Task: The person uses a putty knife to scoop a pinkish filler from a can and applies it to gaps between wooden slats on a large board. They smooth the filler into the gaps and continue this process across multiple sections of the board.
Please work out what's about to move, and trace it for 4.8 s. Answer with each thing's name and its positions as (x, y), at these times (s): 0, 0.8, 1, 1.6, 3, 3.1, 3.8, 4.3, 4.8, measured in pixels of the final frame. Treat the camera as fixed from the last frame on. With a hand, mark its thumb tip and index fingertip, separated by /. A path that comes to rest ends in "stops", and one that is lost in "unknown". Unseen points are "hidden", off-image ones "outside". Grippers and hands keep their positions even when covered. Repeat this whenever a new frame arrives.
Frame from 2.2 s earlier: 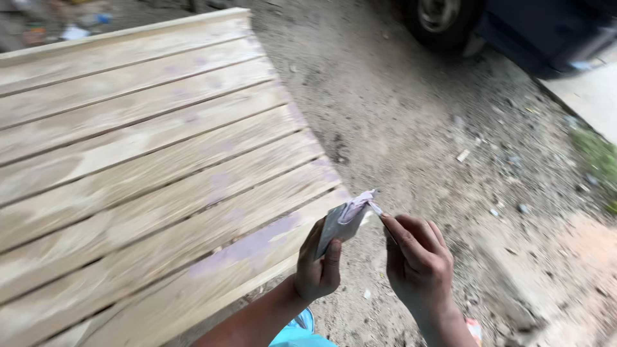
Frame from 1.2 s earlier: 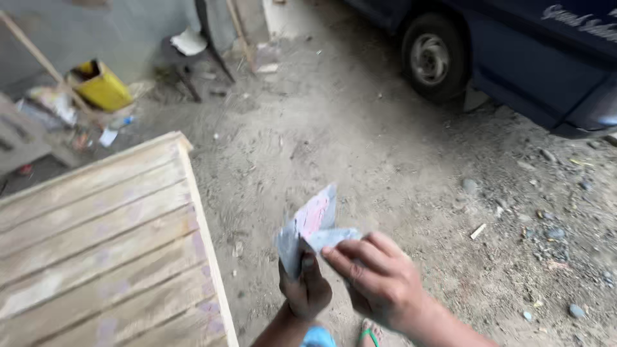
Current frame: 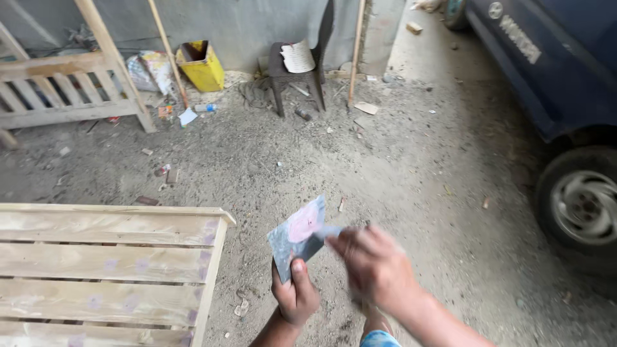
large square metal putty plate: (296, 237) (254, 112) (222, 89) (206, 92) (59, 88) (50, 109) (4, 55) (33, 82) (13, 67)
small metal putty scraper: (333, 233) (300, 73) (254, 60) (189, 62) (100, 98) (96, 100) outside outside outside
left hand: (298, 266)/(298, 251) (236, 126)/(234, 121) (205, 103)/(204, 98) (182, 87)/(191, 74) (40, 99)/(46, 98) (35, 122)/(38, 125) outside (24, 89)/(23, 95) outside
right hand: (343, 252)/(325, 235) (304, 85)/(295, 69) (275, 73)/(256, 67) (179, 54)/(180, 54) (62, 103)/(59, 111) (67, 103)/(65, 111) outside outside outside

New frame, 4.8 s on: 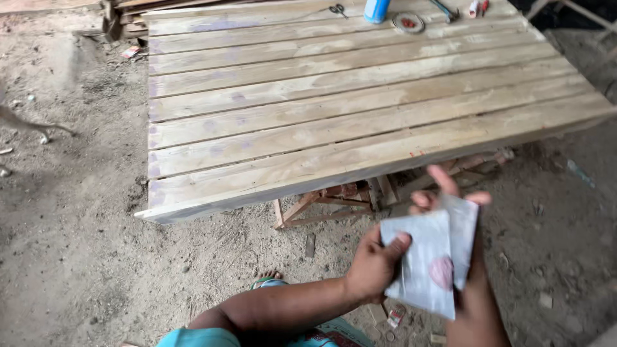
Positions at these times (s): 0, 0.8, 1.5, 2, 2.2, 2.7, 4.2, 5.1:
large square metal putty plate: (420, 262) (270, 114) (135, 212) (185, 179) (175, 177) (140, 215) (210, 218) (216, 204)
small metal putty scraper: (463, 236) (382, 202) (299, 148) (198, 145) (206, 163) (228, 175) (256, 170) (252, 158)
left hand: (405, 225)/(408, 219) (247, 104)/(256, 95) (109, 219)/(118, 210) (167, 184)/(176, 180) (159, 178)/(169, 173) (123, 225)/(129, 220) (198, 231)/(198, 222) (208, 214)/(209, 207)
right hand: (465, 207)/(421, 191) (389, 188)/(390, 184) (300, 147)/(297, 140) (215, 152)/(192, 152) (220, 164)/(203, 171) (237, 182)/(223, 185) (266, 174)/(259, 181) (258, 158)/(251, 159)

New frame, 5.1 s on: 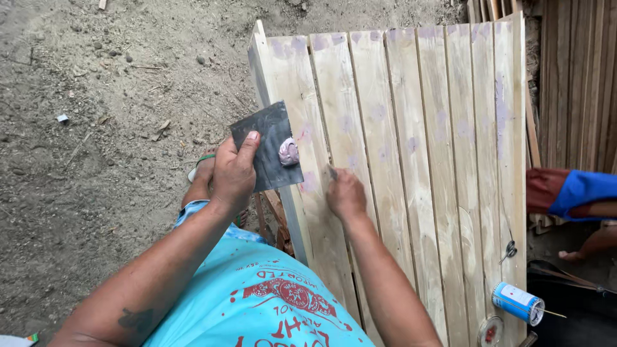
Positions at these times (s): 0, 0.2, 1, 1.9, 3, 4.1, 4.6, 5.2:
large square metal putty plate: (268, 147) (271, 133) (354, 191) (442, 251) (354, 173) (332, 293) (348, 259) (332, 283)
small metal putty scraper: (333, 173) (316, 174) (382, 238) (457, 314) (402, 257) (387, 311) (393, 312) (383, 330)
left hand: (253, 137)/(264, 136) (259, 124)/(270, 124) (341, 181)/(346, 172) (452, 232)/(448, 233) (357, 155)/(356, 159) (322, 285)/(327, 273) (332, 259)/(334, 242) (328, 269)/(331, 263)
right hand: (334, 181)/(332, 170) (313, 187)/(317, 175) (376, 244)/(390, 228) (451, 321)/(457, 320) (397, 261)/(399, 255) (385, 316)/(390, 307) (395, 321)/(396, 302) outside/(377, 329)

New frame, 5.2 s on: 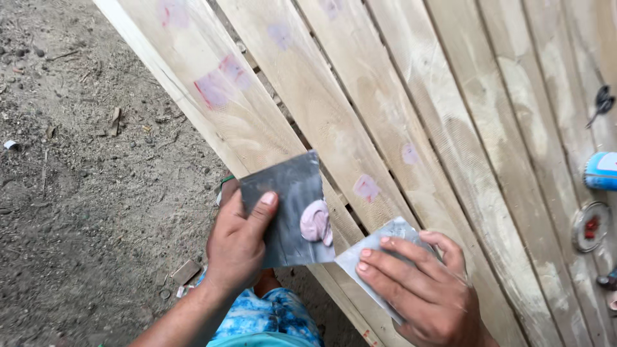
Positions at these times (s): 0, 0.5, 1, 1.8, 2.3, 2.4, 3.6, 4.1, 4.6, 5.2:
large square metal putty plate: (287, 212) (203, 193) (178, 249) (197, 267) (348, 281) (377, 294) (271, 214) (260, 238) outside outside
small metal putty scraper: (386, 260) (329, 238) (344, 220) (324, 240) (455, 338) outside (436, 337) (405, 314) (413, 323) (398, 334)
left hand: (270, 193)/(281, 182) (177, 195)/(187, 176) (148, 247)/(156, 228) (152, 274)/(165, 244) (314, 291)/(328, 248) (353, 289)/(364, 247) (267, 205)/(272, 214) (236, 240)/(256, 225) outside outside
right hand: (391, 291)/(370, 263) (353, 250)/(326, 233) (353, 229)/(340, 216) (334, 248)/(315, 236) outside/(453, 345) outside outside/(440, 339) (408, 330)/(411, 309) (429, 335)/(405, 322) (414, 334)/(398, 330)

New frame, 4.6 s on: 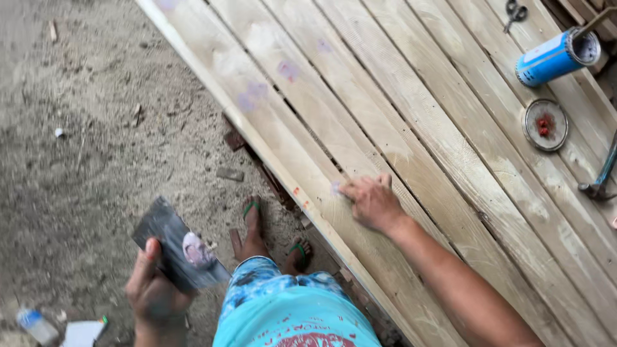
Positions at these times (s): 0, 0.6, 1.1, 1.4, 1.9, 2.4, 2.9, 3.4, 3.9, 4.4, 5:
large square metal putty plate: (179, 247) (184, 278) (263, 227) (289, 205) (259, 161) (182, 186) (185, 202) (172, 204) (241, 182) (208, 171) (197, 199)
small metal putty scraper: (345, 190) (337, 209) (350, 202) (364, 229) (322, 199) (276, 120) (325, 179) (291, 133) (306, 180) (318, 176) (339, 182)
left hand: (147, 243)/(164, 224) (154, 278)/(167, 255) (240, 231)/(251, 224) (260, 212)/(268, 198) (233, 156)/(242, 154) (157, 189)/(165, 179) (159, 204)/(168, 191) (146, 208)/(156, 196) (216, 181)/(233, 173) (182, 178)/(206, 180) (172, 200)/(183, 187)
right hand: (361, 198)/(340, 192) (350, 205)/(338, 208) (362, 208)/(349, 198) (362, 234)/(344, 218) (333, 200)/(315, 199) (292, 127)/(276, 120) (334, 187)/(318, 182) (305, 133)/(295, 135) (337, 190)/(315, 181) (327, 178)/(312, 180) (347, 199)/(330, 191)

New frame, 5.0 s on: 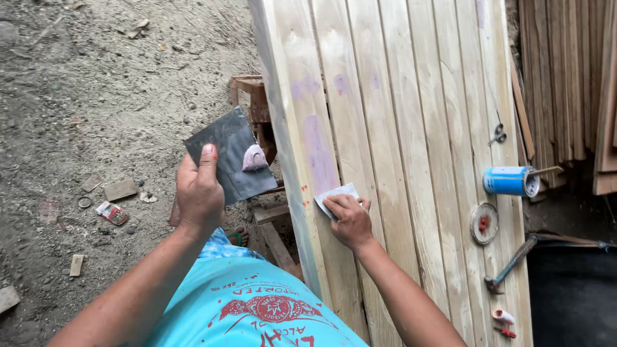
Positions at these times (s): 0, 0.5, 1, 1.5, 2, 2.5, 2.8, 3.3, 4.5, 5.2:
large square metal putty plate: (231, 157) (240, 173) (292, 193) (403, 251) (443, 300) (404, 264) (341, 195) (244, 224) (349, 266) (377, 226)
small metal putty scraper: (335, 200) (322, 147) (339, 253) (391, 291) (391, 329) (442, 319) (363, 261) (343, 250) (394, 298) (398, 264)
left hand: (209, 147)/(222, 140) (213, 160)/(226, 152) (273, 183)/(281, 173) (390, 243)/(392, 230) (445, 283)/(445, 275) (412, 249)/(411, 243) (326, 183)/(333, 175) (224, 213)/(231, 203) (335, 258)/(342, 249) (373, 222)/(375, 219)
right hand: (336, 217)/(325, 204) (331, 153)/(321, 144) (344, 261)/(333, 252) (397, 310)/(394, 294) (437, 287)/(413, 270) (434, 332)/(431, 326) (360, 263)/(358, 260) (339, 263)/(328, 254) (396, 307)/(397, 294) (397, 273)/(393, 263)

